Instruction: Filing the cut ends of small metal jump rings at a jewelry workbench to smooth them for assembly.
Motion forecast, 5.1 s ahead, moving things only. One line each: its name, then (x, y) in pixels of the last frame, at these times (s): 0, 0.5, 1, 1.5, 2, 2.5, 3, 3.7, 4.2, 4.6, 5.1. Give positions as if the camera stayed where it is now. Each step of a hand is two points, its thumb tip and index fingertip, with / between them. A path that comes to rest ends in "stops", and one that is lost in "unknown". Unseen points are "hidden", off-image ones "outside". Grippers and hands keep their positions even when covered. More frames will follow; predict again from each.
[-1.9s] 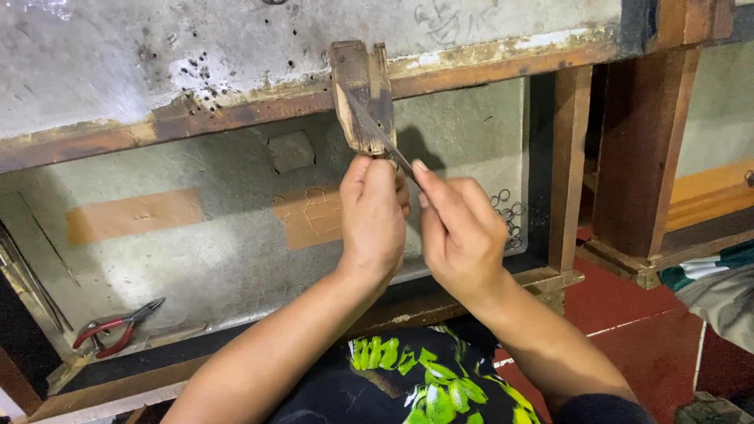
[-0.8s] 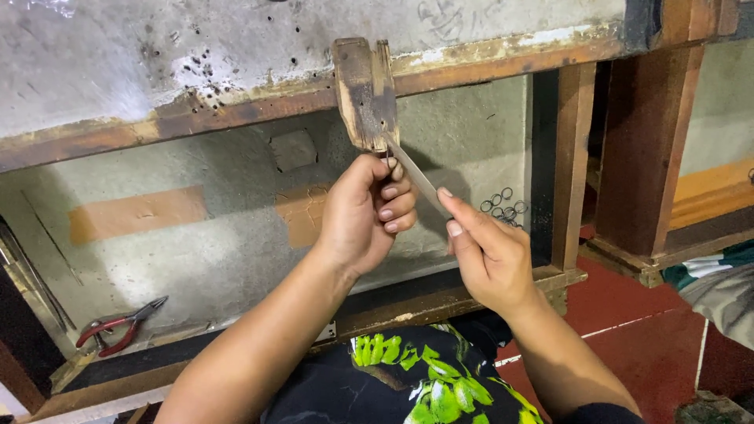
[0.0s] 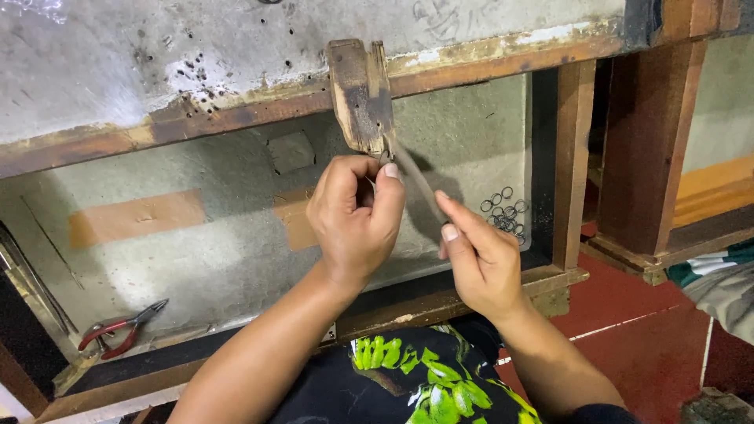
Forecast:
flat metal hand file: (417, 177) (420, 183) (425, 190) (407, 155) (379, 125) (378, 125) (373, 123) (395, 122) (387, 123) (374, 109) (380, 121)
right hand: (454, 229)/(441, 196) (452, 234)/(444, 202) (454, 239)/(444, 208) (445, 214)/(433, 179) (425, 180)/(406, 144) (423, 185)/(403, 151) (414, 184)/(395, 151) (431, 187)/(419, 150) (422, 188)/(407, 151) (411, 173)/(397, 137) (417, 182)/(403, 151)

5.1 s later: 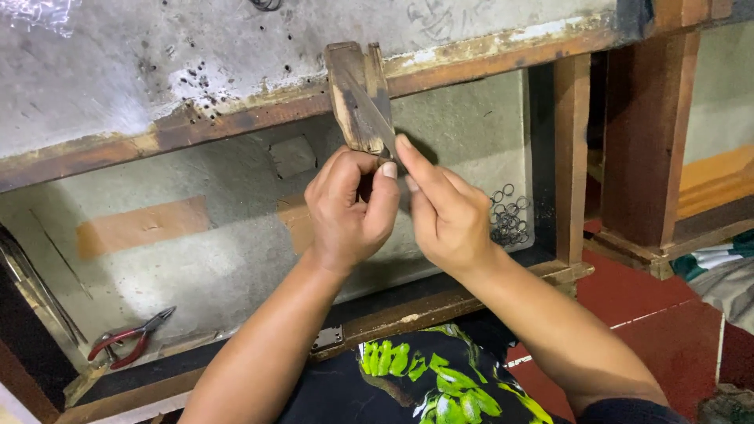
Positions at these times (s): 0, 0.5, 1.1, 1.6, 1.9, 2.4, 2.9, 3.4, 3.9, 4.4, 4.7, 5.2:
flat metal hand file: (377, 119) (377, 114) (388, 116) (393, 115) (385, 127) (381, 124) (407, 155) (414, 179) (412, 178) (408, 171) (378, 113) (376, 114)
right hand: (416, 178)/(401, 147) (419, 179)/(403, 144) (424, 180)/(410, 144) (427, 181)/(414, 147) (426, 188)/(408, 153) (420, 186)/(404, 152) (441, 219)/(428, 178) (443, 230)/(432, 194) (438, 232)/(428, 197) (432, 228)/(424, 192) (413, 181)/(397, 142) (409, 181)/(393, 141)

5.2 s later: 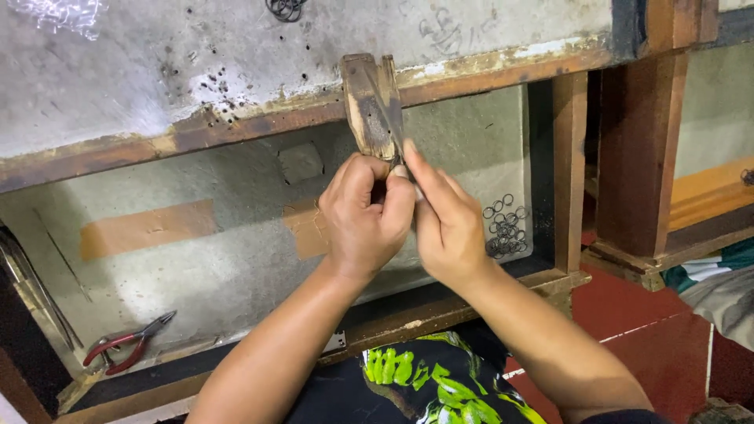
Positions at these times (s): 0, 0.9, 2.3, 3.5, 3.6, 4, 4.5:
flat metal hand file: (389, 122) (392, 127) (478, 183) (418, 120) (418, 116) (411, 127) (384, 142)
small metal jump ring: (397, 163) (398, 162) (445, 212) (404, 168) stops
left hand: (392, 169)/(391, 188) (393, 167)/(392, 187) (433, 215)/(444, 214) (398, 173)/(398, 176) (394, 170)/(395, 174) (397, 166)/(399, 157) (396, 169)/(397, 158)
right hand: (418, 188)/(405, 148) (422, 189)/(410, 151) (455, 207)/(447, 201) (410, 166)/(403, 164) (420, 164)/(413, 161) (413, 165)/(406, 163) (433, 157)/(421, 165)

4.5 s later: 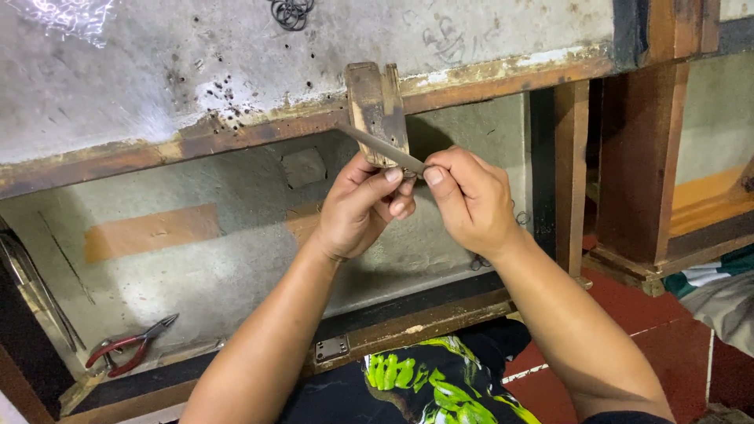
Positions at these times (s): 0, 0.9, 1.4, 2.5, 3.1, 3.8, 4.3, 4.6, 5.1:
flat metal hand file: (386, 150) (400, 161) (415, 166) (407, 159) (417, 162) (391, 161) (391, 162) (408, 160) (405, 155)
right hand: (435, 165)/(423, 172) (445, 173)/(438, 179) (458, 174)/(452, 182) (451, 168)/(445, 177) (460, 171)/(454, 176) (439, 169)/(434, 174) (441, 169)/(436, 174) (454, 168)/(449, 175) (454, 162)/(450, 169)

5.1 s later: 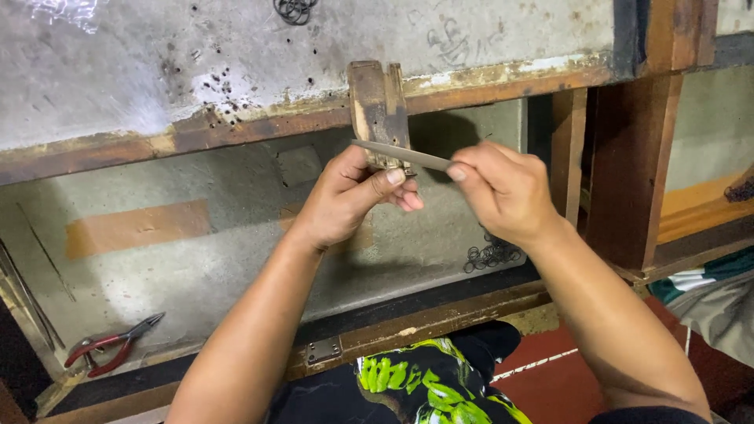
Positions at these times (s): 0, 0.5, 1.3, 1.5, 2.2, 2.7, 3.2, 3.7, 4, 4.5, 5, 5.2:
flat metal hand file: (405, 155) (389, 155) (371, 157) (420, 167) (433, 167) (413, 166) (438, 177) (472, 225) (482, 234) (438, 199) (417, 154) (407, 150)
small metal jump ring: (410, 174) (410, 174) (409, 175) (411, 174) (409, 175) (410, 174) (416, 203) (443, 263) (448, 272) (423, 231) (409, 185) (406, 184)
left hand: (398, 176)/(409, 162) (399, 176)/(411, 166) (400, 175)/(411, 167) (399, 173)/(408, 163) (400, 174)/(406, 165) (399, 174)/(407, 165) (402, 204)/(409, 199) (438, 276)/(442, 267) (445, 287)/(442, 273) (412, 235)/(418, 229) (398, 185)/(397, 182) (398, 184)/(400, 178)
right hand: (454, 164)/(450, 172) (443, 164)/(439, 170) (427, 161)/(421, 171) (462, 177)/(457, 181) (472, 177)/(465, 183) (455, 174)/(451, 176) (425, 216)/(425, 195) (453, 252)/(446, 245) (454, 264)/(447, 255) (422, 232)/(419, 224) (450, 176)/(434, 174) (448, 167)/(434, 174)

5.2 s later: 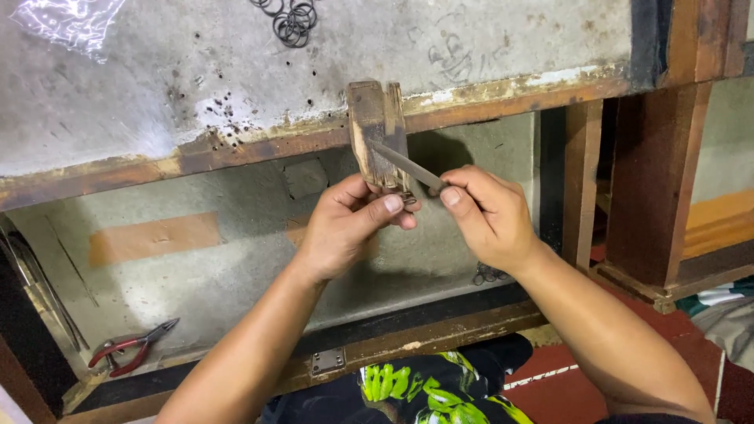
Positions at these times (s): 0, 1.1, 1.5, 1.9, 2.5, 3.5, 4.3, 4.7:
flat metal hand file: (408, 166) (399, 173) (384, 177) (401, 169) (403, 181) (372, 179) (418, 178) (431, 179)
left hand: (398, 200)/(402, 193) (399, 196)/(405, 182) (395, 196)/(404, 182) (396, 195)/(402, 178) (397, 194)/(400, 175) (396, 195)/(399, 175) (397, 192)/(401, 169) (396, 190)/(401, 169)
right hand: (449, 183)/(436, 189) (438, 184)/(424, 182) (426, 185)/(416, 183) (443, 178)/(432, 179) (450, 192)/(453, 183) (426, 175)/(425, 171) (458, 185)/(459, 174) (471, 184)/(472, 177)

